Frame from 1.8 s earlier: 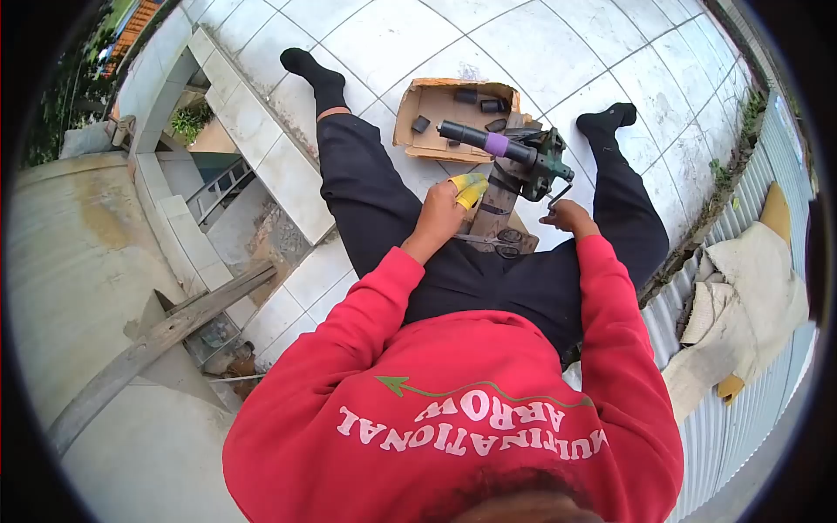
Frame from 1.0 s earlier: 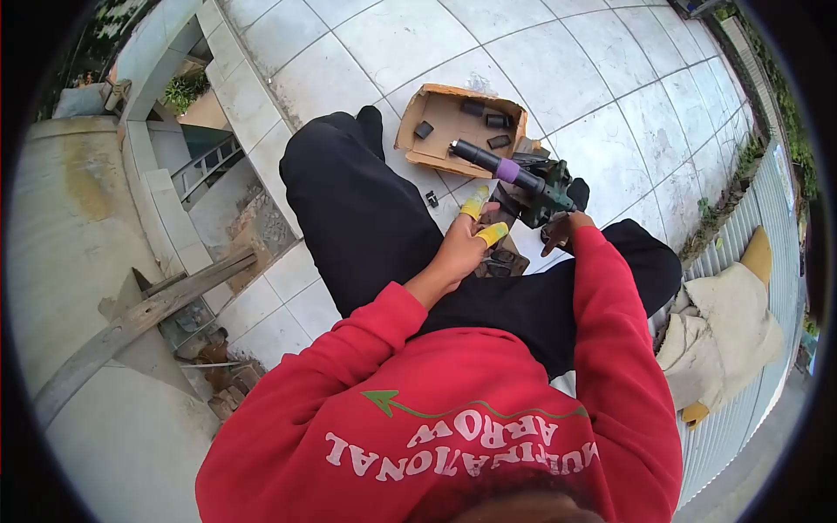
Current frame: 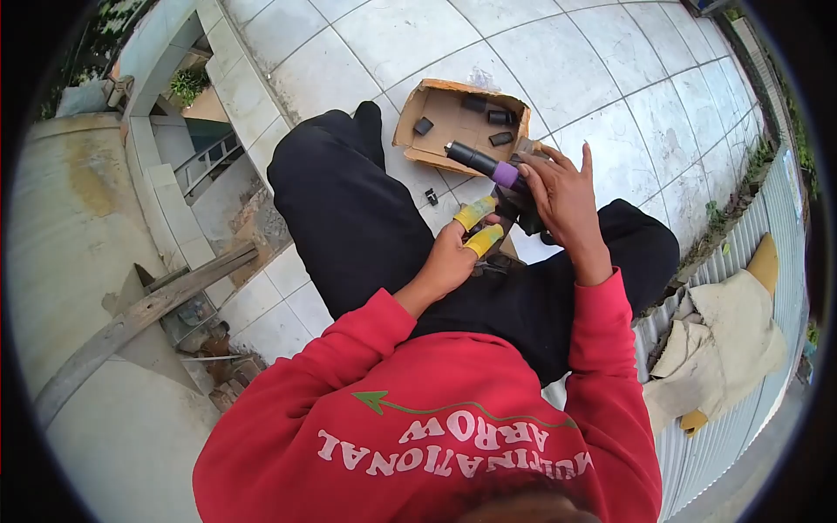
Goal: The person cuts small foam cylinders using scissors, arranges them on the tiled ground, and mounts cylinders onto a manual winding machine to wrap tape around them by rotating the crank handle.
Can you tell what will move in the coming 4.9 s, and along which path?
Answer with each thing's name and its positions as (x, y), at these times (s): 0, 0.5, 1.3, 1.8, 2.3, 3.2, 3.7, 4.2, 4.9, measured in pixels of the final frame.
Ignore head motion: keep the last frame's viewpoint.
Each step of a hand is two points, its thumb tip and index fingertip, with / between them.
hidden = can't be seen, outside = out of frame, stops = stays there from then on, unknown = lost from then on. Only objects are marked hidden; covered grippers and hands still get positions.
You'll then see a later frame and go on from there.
black-handled scissors: (489, 267) (489, 267) hidden hidden (498, 276) (507, 270) (508, 262) (504, 259) (485, 263)
left hand: (494, 233)/(494, 206) (488, 243)/(490, 215) (482, 251)/(478, 217) (477, 255)/(465, 206) (487, 260)/(493, 226) (489, 265)/(491, 214) (485, 266)/(479, 206) (487, 264)/(481, 209) (482, 266)/(479, 219)
right hand: (524, 174)/(525, 154) (512, 192)/(514, 160) (499, 267)/(498, 249) (499, 270)/(494, 259) (501, 280)/(499, 258) (523, 292)/(510, 269) (525, 283)/(520, 264) (496, 279)/(493, 274) (492, 194)/(476, 194)

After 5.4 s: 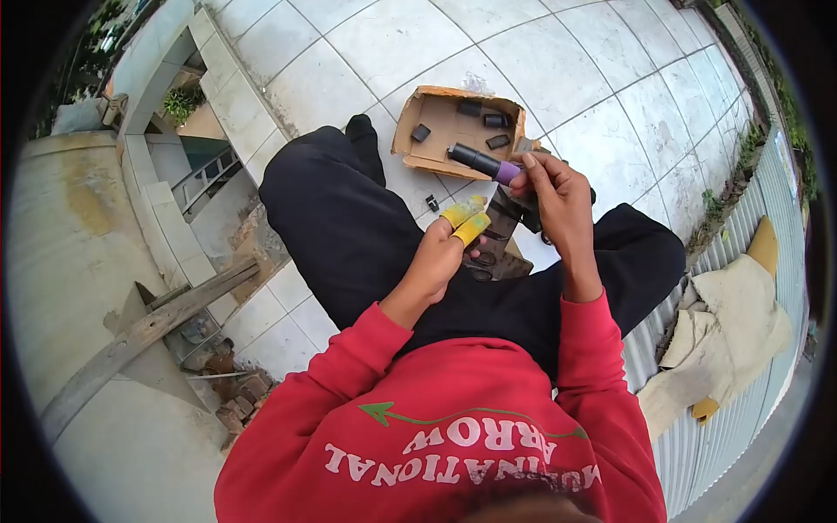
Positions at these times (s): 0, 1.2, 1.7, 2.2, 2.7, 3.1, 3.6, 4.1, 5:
black-handled scissors: (476, 271) (476, 271) (476, 271) (476, 271) (480, 268) (484, 267) (488, 265) (529, 208) (530, 202)
black foam cylinder: (472, 242) (468, 200) (460, 197) stops
left hand: (481, 226)/(484, 207) (471, 173)/(477, 177) (471, 169)/(477, 176) (472, 162)/(480, 167) (476, 159)/(484, 169) (467, 158)/(479, 165) stops
right hand: (527, 161)/(515, 160) (484, 207)/(483, 205) (479, 206)/(480, 204) (480, 220)/(482, 214) (485, 274)/(479, 259) (487, 274)/(484, 261) (513, 283)/(508, 258) (543, 239)/(552, 210) (534, 231)/(544, 208)

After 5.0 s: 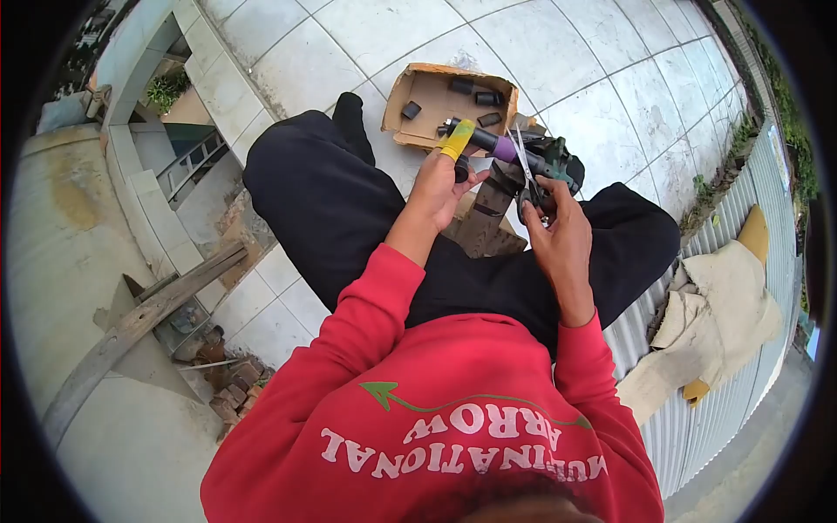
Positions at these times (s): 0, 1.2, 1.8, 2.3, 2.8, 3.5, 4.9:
black-handled scissors: (528, 177) (592, 18) outside outside stops
black foam cylinder: (460, 169) (495, 38) outside outside outside outside outside
left hand: (458, 135)/(475, 139) (509, 41)/(509, 31) outside outside outside outside outside
right hand: (532, 206)/(542, 183) (595, 25)/(583, 24) (545, 12)/outside (531, 10)/outside (525, 10)/outside (518, 6)/outside outside

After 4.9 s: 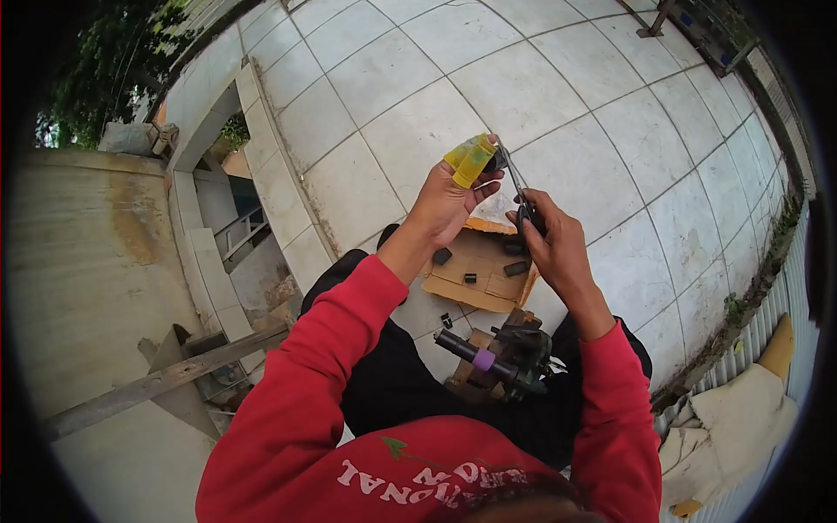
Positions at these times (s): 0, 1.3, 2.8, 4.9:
black-handled scissors: (521, 196) (539, 188) (525, 213) hidden
black foam cylinder: (494, 158) (470, 140) hidden hidden
left hand: (482, 163)/(490, 141) (450, 137)/(471, 127) (520, 193)/(531, 195) (496, 229)/(495, 239)
right hand: (518, 215)/(521, 192) (526, 209)/(523, 195) (522, 215)/(520, 196) (476, 258)/(477, 243)

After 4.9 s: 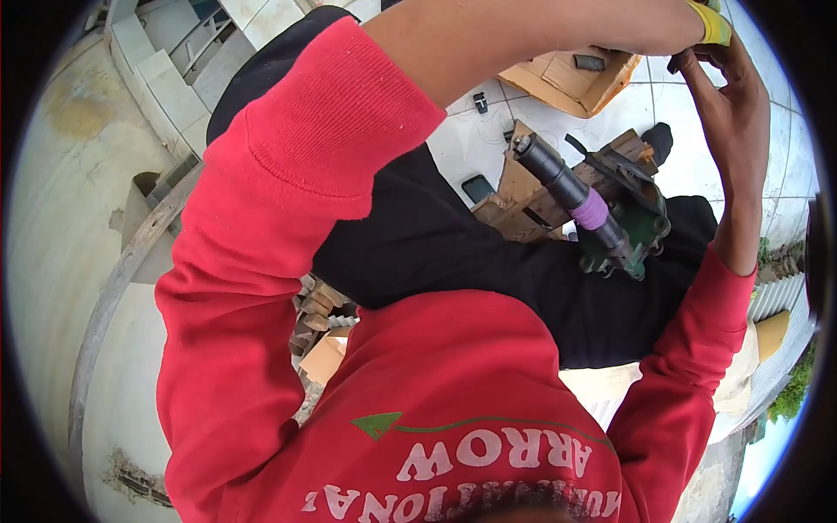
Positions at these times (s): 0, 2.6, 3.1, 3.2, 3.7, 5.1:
black-handled scissors: hidden hidden (778, 227) (768, 271) (708, 387) (693, 401)

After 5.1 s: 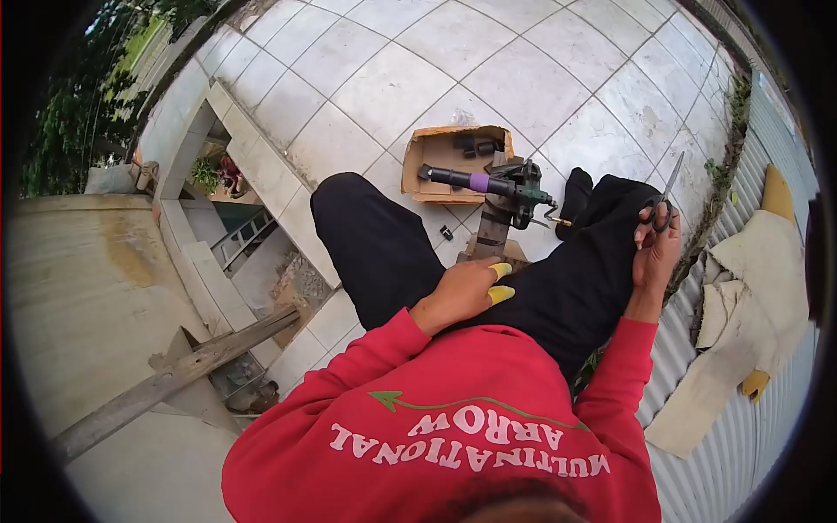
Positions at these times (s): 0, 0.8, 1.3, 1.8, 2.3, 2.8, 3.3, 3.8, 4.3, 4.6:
black-handled scissors: (664, 199) (544, 222) (497, 263) (494, 254) (493, 241) (498, 244) (500, 254) (469, 242) hidden hidden
left hand: (507, 288)/(502, 266) (465, 228)/(461, 209) (431, 197)/(442, 194) (470, 251)/(472, 238) (468, 252)/(465, 235) (496, 251)/(503, 240) (506, 249)/(507, 245) (470, 230)/(473, 231) (466, 215)/(467, 209) (472, 210)/(475, 205)
right hand: (663, 205)/(659, 207) (546, 240)/(554, 236) (507, 281)/(514, 270) (504, 272)/(508, 271) (506, 268)/(506, 264) (513, 278)/(515, 266) (643, 290)/(644, 289) (579, 298)/(591, 295) (593, 273)/(611, 272) (601, 263)/(615, 266)

